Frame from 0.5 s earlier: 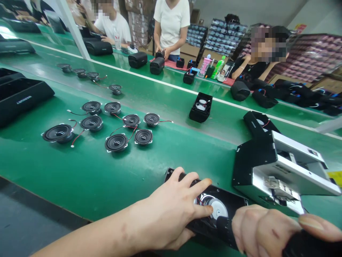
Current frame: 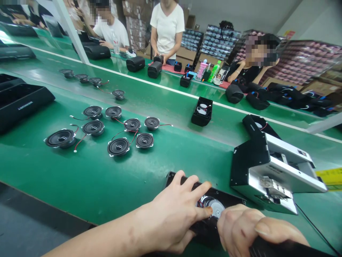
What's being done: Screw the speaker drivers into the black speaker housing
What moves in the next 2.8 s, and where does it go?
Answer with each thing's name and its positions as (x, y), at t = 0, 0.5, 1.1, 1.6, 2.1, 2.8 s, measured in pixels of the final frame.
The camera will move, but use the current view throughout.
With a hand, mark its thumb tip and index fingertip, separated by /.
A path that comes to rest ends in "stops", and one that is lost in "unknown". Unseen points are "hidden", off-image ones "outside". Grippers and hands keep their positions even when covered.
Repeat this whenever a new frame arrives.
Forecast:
black electric screwdriver: (270, 248) outside outside hidden outside (308, 225)
left hand: (197, 233)/(210, 212) (197, 207)/(210, 206) (191, 201)/(207, 204) (179, 194)/(195, 199) (171, 216)/(197, 204) (180, 220)/(199, 206)

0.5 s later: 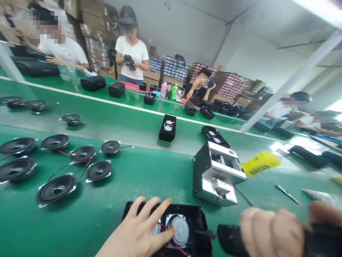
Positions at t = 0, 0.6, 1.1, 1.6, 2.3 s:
black electric screwdriver: (281, 241) (293, 175) (321, 195) (247, 237) (211, 226)
left hand: (162, 234)/(174, 227) (156, 229)/(171, 226) (142, 227)/(160, 225) outside/(159, 232) outside/(160, 233)
right hand: (313, 226)/(295, 201) (318, 186)/(266, 162) outside/(289, 166) (285, 234)/(238, 197) (240, 230)/(194, 200)

